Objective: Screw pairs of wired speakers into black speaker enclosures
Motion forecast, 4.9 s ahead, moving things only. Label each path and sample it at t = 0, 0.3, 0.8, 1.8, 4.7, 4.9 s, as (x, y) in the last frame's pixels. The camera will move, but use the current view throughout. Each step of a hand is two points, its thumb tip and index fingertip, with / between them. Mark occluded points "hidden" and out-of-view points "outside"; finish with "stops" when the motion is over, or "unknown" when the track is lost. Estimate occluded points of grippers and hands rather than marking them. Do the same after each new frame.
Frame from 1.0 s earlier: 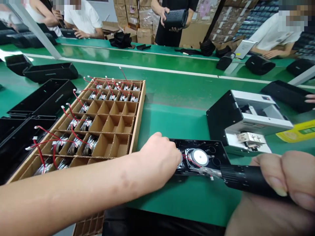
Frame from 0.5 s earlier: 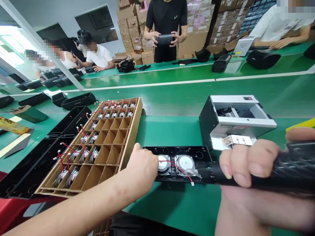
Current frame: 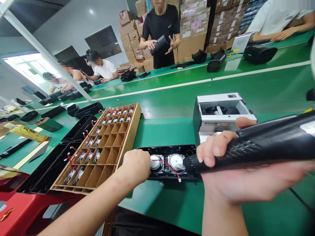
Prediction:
black electric screwdriver: (256, 146) (268, 140) (258, 133) (251, 136) hidden (118, 149)
left hand: (152, 166)/(147, 160) (148, 166)/(144, 162) (148, 172)/(145, 170) (148, 169)/(145, 162) (142, 184)/(153, 159) (143, 182)/(154, 158)
right hand: outside/(237, 120) outside/(236, 119) (314, 144)/(232, 120) (310, 143)/(232, 121) unknown

